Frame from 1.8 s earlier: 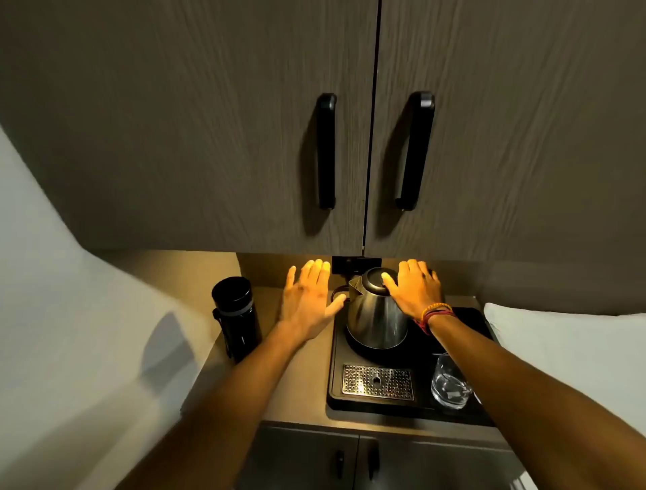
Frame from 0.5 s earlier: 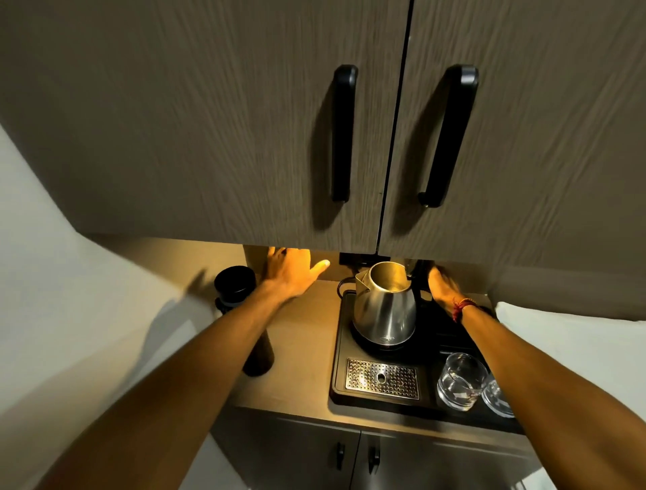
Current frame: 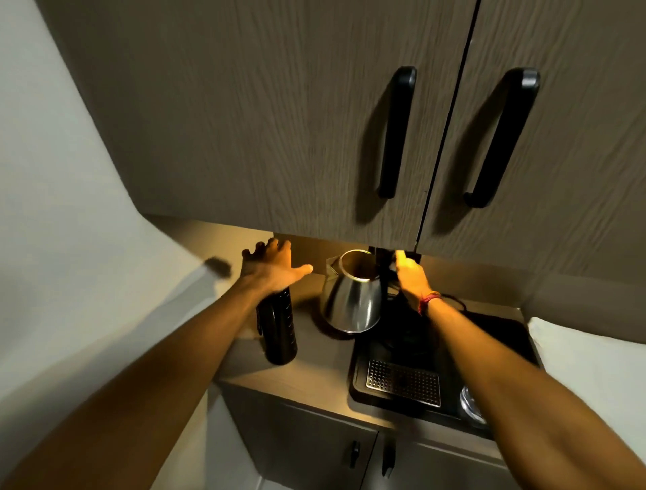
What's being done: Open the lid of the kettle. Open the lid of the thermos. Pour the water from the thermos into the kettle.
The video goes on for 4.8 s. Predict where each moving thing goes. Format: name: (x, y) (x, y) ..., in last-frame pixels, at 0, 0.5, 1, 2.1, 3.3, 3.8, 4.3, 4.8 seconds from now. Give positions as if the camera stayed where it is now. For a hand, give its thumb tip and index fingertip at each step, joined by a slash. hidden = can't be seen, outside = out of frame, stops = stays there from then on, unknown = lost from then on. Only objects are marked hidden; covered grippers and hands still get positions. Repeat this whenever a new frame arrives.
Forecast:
stainless steel electric kettle: (352, 295) (321, 309) stops
round black thermos cap: (271, 270) (273, 269) (273, 267) (274, 269) (310, 364) stops
left hand: (308, 268)/(286, 246) (282, 283)/(274, 252) (294, 268)/(255, 247) (289, 283)/(265, 251) (318, 379)/(307, 339) (288, 303)/(251, 283) (295, 312)/(270, 290) (294, 308)/(275, 291)
right hand: (407, 278)/(402, 278) (350, 276)/(350, 275) (336, 269)/(345, 267) (343, 282)/(343, 261) (348, 291)/(340, 263) (349, 291)/(343, 263) (349, 288)/(346, 264) (341, 281)/(346, 273)

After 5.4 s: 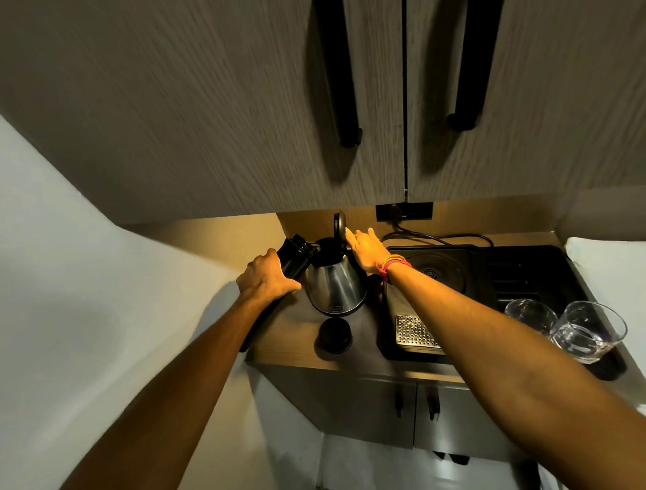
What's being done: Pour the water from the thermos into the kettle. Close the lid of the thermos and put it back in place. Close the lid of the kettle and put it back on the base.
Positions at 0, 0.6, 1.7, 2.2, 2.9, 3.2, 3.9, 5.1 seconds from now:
stainless steel electric kettle: (335, 279) (335, 279) (335, 279) (331, 279) (327, 285) (324, 287) (324, 287) (331, 282)
black thermos bottle: (275, 286) (262, 279) (281, 288) (269, 291) stops
round black thermos cap: (335, 334) (335, 334) (335, 334) (335, 334) (335, 334) (337, 332) (264, 233) (251, 250)
left hand: (299, 288)/(274, 267) (290, 287)/(269, 264) (304, 279)/(280, 266) (290, 285)/(258, 277) (299, 316)/(275, 316) (345, 330)/(318, 314) (279, 245)/(249, 220) (335, 286)/(321, 234)
right hand: (360, 249)/(361, 237) (359, 252)/(354, 229) (355, 251)/(350, 236) (324, 246)/(336, 246) (311, 259)/(314, 239) (308, 267)/(310, 244) (299, 262)/(297, 235) (357, 262)/(359, 249)

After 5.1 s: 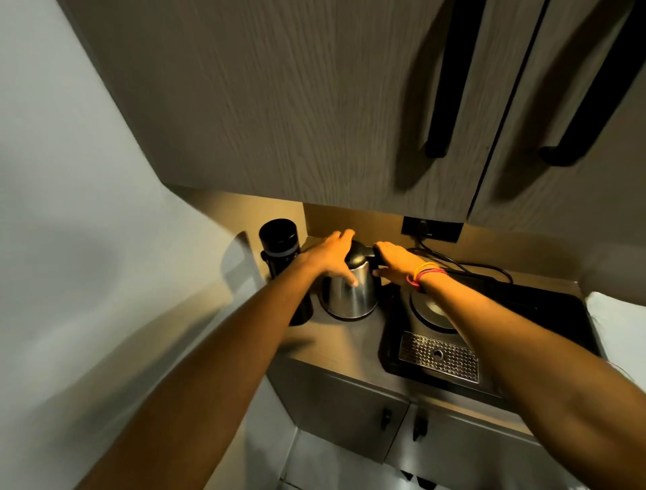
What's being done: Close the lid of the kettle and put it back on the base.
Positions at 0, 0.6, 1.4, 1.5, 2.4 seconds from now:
stainless steel electric kettle: (350, 284) (386, 261) (460, 286) stops
left hand: (354, 289)/(349, 234) (405, 265)/(383, 220) (479, 293)/(458, 242) (479, 291)/(458, 239) (466, 287)/(446, 233)
right hand: (380, 270)/(384, 257) (451, 241)/(452, 239) (516, 276)/(501, 258) (513, 274)/(505, 253) (502, 305)/(526, 254)

